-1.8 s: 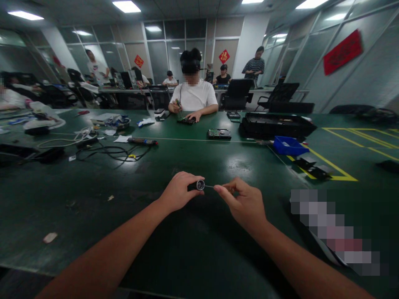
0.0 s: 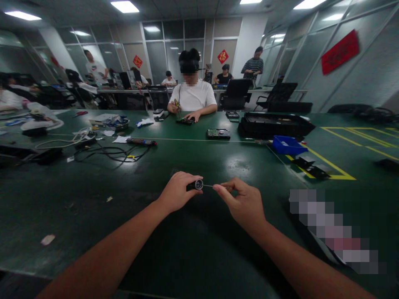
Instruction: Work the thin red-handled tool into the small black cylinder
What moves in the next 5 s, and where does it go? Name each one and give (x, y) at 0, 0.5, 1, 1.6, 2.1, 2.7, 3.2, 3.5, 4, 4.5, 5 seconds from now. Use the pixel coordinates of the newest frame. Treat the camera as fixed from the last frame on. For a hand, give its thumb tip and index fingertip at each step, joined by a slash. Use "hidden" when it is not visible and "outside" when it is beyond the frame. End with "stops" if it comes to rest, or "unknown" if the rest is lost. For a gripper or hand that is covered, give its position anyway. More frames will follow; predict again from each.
thin red-handled screwdriver: (217, 187) (216, 185) (220, 180) (223, 180) (219, 184) (219, 185) (217, 188) (219, 187) (223, 183) (224, 184) (222, 195)
small black and silver insert: (199, 185) (199, 184) (198, 181) (199, 183) (199, 184) (201, 185) (201, 188) (201, 188) (205, 193) (215, 199) (207, 190)
right hand: (216, 185)/(222, 192) (219, 186)/(215, 182) (225, 175)/(221, 177) (232, 171)/(225, 176) (225, 180)/(221, 180) (224, 182)/(220, 183) (219, 188)/(215, 186) (220, 185)/(217, 186) (225, 180)/(223, 181) (224, 183)/(219, 183) (211, 192)/(204, 188)

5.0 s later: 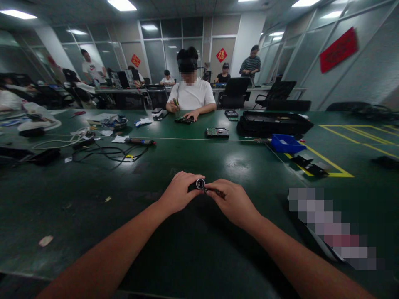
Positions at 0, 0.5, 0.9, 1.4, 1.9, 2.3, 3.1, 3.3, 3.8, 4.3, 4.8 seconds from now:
thin red-handled screwdriver: (220, 194) (220, 187) (224, 179) (219, 180) (217, 185) (217, 182) (219, 180) (216, 183) (216, 186) (224, 177) (218, 182)
small black and silver insert: (205, 189) (202, 185) (200, 183) (196, 179) (198, 183) stops
left hand: (203, 190)/(205, 180) (208, 197)/(211, 185) (204, 190)/(206, 178) (200, 186)/(200, 173) (202, 189)/(203, 177) stops
right hand: (209, 191)/(202, 187) (209, 189)/(210, 184) (222, 180)/(215, 172) (227, 179)/(221, 174) (216, 184)/(218, 185) (221, 182)/(217, 178) (225, 177)/(222, 175) (218, 181)/(219, 182) (218, 189)/(213, 188) (238, 172)/(231, 172) (223, 180)/(220, 178)

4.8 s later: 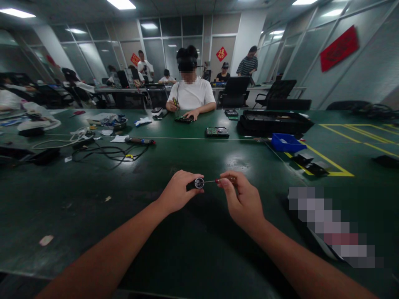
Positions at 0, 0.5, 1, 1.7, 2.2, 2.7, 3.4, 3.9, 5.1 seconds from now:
right hand: (223, 179)/(220, 177) (219, 185)/(215, 184) (234, 170)/(227, 172) (217, 183)/(220, 185) (224, 177)/(221, 173) (227, 176)/(222, 175) (218, 186)/(213, 182) (232, 169)/(224, 173) (214, 184)/(228, 196)

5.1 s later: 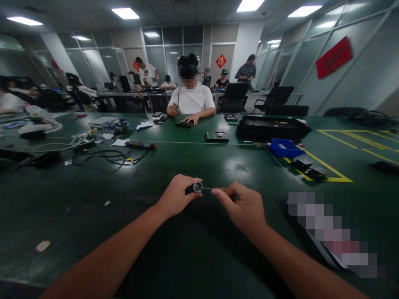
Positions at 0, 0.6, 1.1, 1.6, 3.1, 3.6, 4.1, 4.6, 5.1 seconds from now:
thin red-handled screwdriver: (216, 190) (216, 187) (223, 182) (216, 190) (218, 185) (215, 192) (216, 189) (223, 182) (219, 184)
right hand: (214, 189)/(228, 201) (222, 186)/(217, 180) (233, 175)/(226, 177) (215, 189)/(222, 195) (225, 182)/(220, 180) (211, 193)/(221, 197) (220, 188)/(215, 185) (232, 173)/(225, 177) (227, 179)/(222, 179)

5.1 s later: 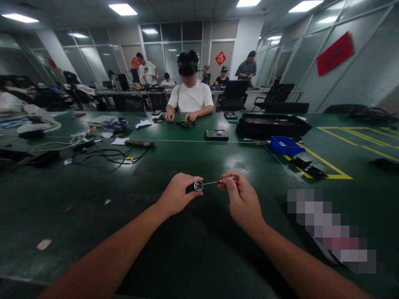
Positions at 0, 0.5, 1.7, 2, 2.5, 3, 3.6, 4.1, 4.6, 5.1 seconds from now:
thin red-handled screwdriver: (219, 182) (217, 185) (218, 183) (216, 185) (223, 181) (221, 180) (217, 184) (222, 180) (227, 175) (224, 185)
small black and silver insert: (198, 185) (198, 186) (199, 186) (198, 186) (199, 185) (198, 185) (198, 185) (199, 186) (215, 194) (215, 194)
right hand: (227, 177)/(222, 177) (222, 185)/(218, 183) (223, 179)/(221, 179) (222, 184)/(217, 183) (232, 170)/(226, 175) (231, 173)/(225, 175) (220, 183)/(218, 182) (230, 170)/(224, 174) (233, 171)/(231, 170) (223, 186)/(219, 187)

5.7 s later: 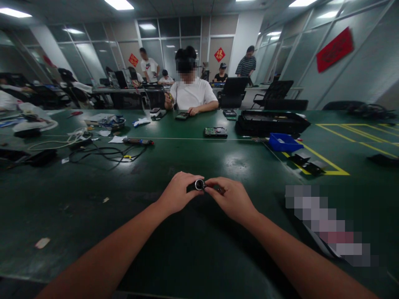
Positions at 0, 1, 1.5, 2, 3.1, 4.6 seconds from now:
thin red-handled screwdriver: (219, 189) (223, 176) (217, 180) (214, 187) (220, 176) (220, 178)
small black and silver insert: (204, 187) (197, 179) (196, 180) (197, 182) stops
right hand: (208, 188)/(202, 185) (219, 176)/(213, 175) (222, 180)/(218, 174) (210, 187)/(223, 195) (229, 170)/(224, 173) (229, 170)/(224, 173)

